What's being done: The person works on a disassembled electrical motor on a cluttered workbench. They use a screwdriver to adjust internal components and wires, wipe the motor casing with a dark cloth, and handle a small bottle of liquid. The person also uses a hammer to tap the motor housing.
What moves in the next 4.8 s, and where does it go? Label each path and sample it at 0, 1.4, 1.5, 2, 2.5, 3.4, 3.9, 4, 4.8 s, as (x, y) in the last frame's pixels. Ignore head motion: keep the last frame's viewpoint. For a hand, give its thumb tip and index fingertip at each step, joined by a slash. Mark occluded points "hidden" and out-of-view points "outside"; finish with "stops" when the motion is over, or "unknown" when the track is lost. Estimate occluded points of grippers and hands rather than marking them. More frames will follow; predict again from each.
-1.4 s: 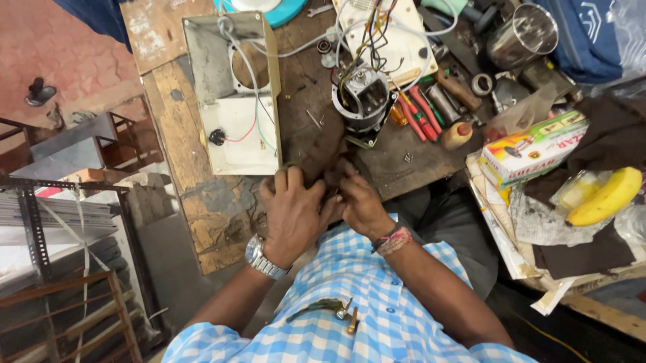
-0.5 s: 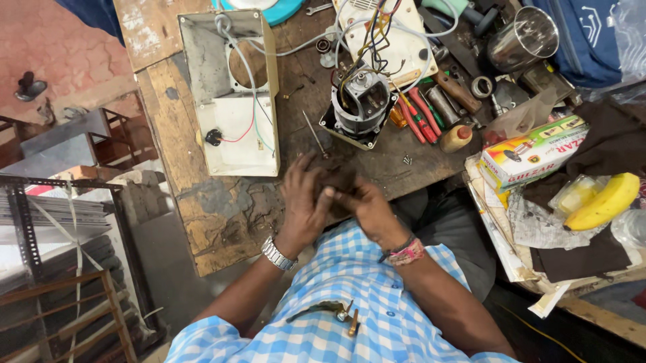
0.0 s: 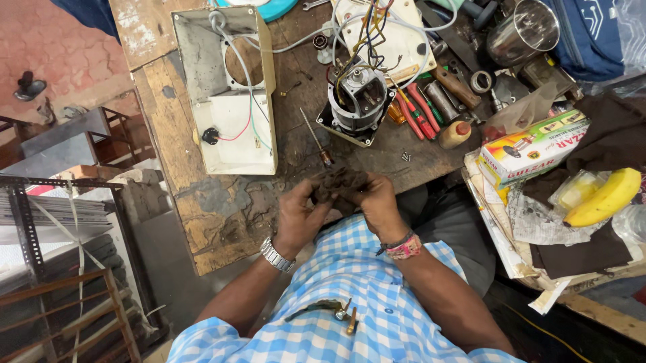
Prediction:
dark brown cloth: (339, 187) (294, 186) (295, 185) (311, 191) (320, 196) (275, 186) stops
left hand: (333, 196)/(327, 185) (301, 192)/(289, 182) (303, 192)/(289, 181) (309, 185)/(310, 171) (318, 188)/(310, 182) (325, 132)/(297, 103) (311, 91)/(302, 79) (308, 80)/(302, 69) (322, 62)/(313, 63)
right hand: (342, 191)/(343, 187) (327, 202)/(320, 187) (324, 206)/(316, 190) (330, 206)/(326, 168) (331, 200)/(340, 182) (347, 183)/(347, 170) stops

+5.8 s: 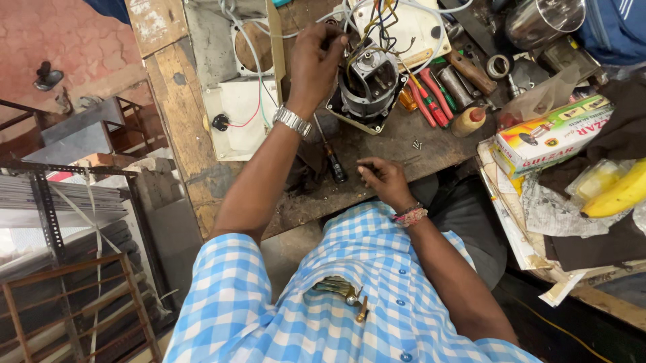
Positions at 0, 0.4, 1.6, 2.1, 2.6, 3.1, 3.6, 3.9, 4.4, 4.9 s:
bunch of colored motor wires: (380, 22) (380, 22) hidden hidden (377, 8) (389, 1) outside outside outside (408, 2)
left hand: (344, 38)/(340, 34) (341, 39)/(327, 13) unknown
right hand: (361, 171)/(359, 163) (359, 171)/(358, 164) (362, 170)/(361, 162) (362, 170)/(361, 161) (366, 153)/(366, 145) outside outside outside outside outside

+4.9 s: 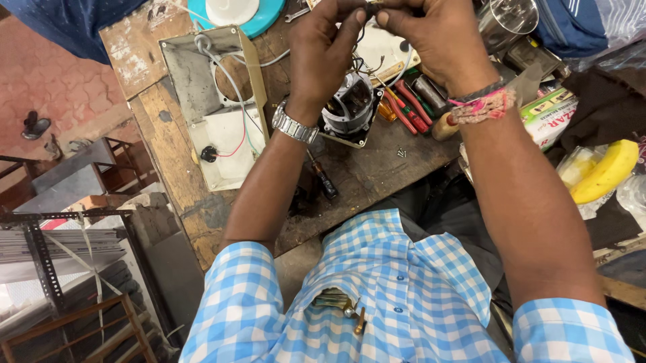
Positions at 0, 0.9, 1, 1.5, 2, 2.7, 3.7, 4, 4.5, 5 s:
bunch of colored motor wires: (365, 30) (328, 40) (344, 32) (345, 33) (341, 44) stops
left hand: (360, 13)/(361, 5) (402, 66)/(406, 49) (389, 85)/(384, 79) outside/(291, 0) (275, 17)/(266, 7) (333, 109)/(310, 79) (254, 102)/(276, 96) (320, 136)/(305, 118) (352, 142)/(347, 134) (364, 115)/(358, 102)
right hand: (379, 18)/(379, 6) (345, 28)/(352, 11) (375, 31)/(380, 11) (447, 33)/(447, 21) unknown

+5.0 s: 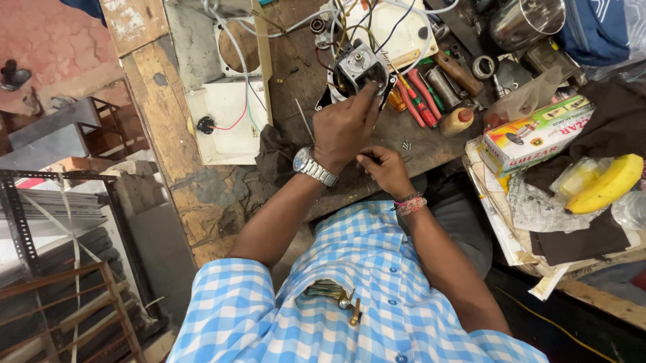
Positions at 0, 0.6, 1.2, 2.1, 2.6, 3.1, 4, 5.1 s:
small oil bottle with red cap: (457, 121) (457, 121) (457, 121) (457, 121) (457, 121) (457, 121) (457, 121) (513, 76)
left hand: (378, 102)/(374, 87) (377, 97)/(375, 101) (367, 127)/(370, 112) (291, 82)/(298, 71) (310, 121)/(301, 114) (363, 114)/(314, 74) (361, 128)/(317, 90) (359, 164)/(326, 131)
right hand: (360, 159)/(358, 156) (360, 157)/(359, 155) (362, 156)/(359, 155) (363, 155)/(359, 152) (363, 155)/(359, 151) (363, 154)/(359, 151) (409, 145)/(416, 133) (504, 78)/(529, 65)

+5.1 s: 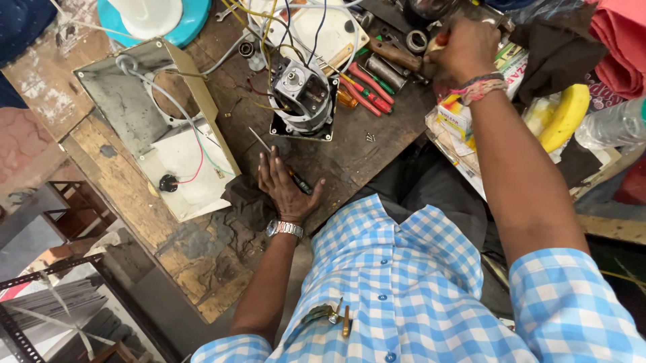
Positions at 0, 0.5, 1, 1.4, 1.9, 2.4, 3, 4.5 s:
dark brown cloth: (250, 200) (250, 200) (266, 205) (234, 187) (227, 165) (279, 173) (312, 170) (337, 156)
small oil bottle with red cap: (434, 50) (427, 56) (431, 40) (399, 97) (366, 123) (312, 126) (311, 152) (335, 142)
left hand: (322, 177)/(278, 157) (316, 177)/(276, 156) (260, 206)/(252, 191) (205, 159)/(192, 159) (269, 155)/(265, 150) (294, 154)/(286, 135) (288, 137)/(296, 115) (305, 141)/(315, 112)
right hand: (428, 55)/(445, 37) (472, 41)/(488, 12) (429, 57)/(438, 37) (398, 111)/(414, 89) (364, 142)/(365, 107) (317, 146)/(321, 98) (337, 161)/(335, 137) (353, 134)/(342, 127)

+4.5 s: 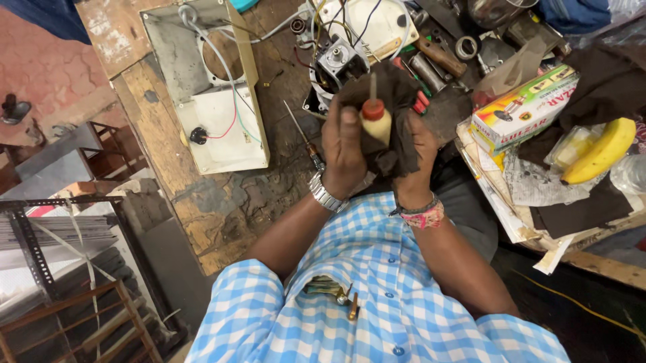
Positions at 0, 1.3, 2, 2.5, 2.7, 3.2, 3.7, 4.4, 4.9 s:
dark brown cloth: (389, 121) (366, 115) (369, 118) (380, 103) (366, 113) (356, 98) (362, 102) (363, 120) (362, 104)
small oil bottle with red cap: (376, 123) (348, 102) (354, 105) (367, 96) (363, 106) (353, 99) (344, 93) (340, 102) (381, 119)
left hand: (347, 114)/(361, 88) (332, 88)/(354, 75) (327, 72)/(351, 83) (358, 95)/(360, 67) (353, 106)/(357, 76) (322, 82)/(345, 69) (326, 91)/(345, 72) (376, 130)/(349, 91) (364, 153)/(354, 103)
right hand: (395, 119)/(384, 110) (369, 143)/(374, 119) (373, 141)/(382, 116) (373, 135)/(390, 102) (363, 138)/(387, 83) (348, 155)/(362, 109) (357, 152)/(366, 112) (367, 140)/(377, 130) (383, 140)/(393, 103)

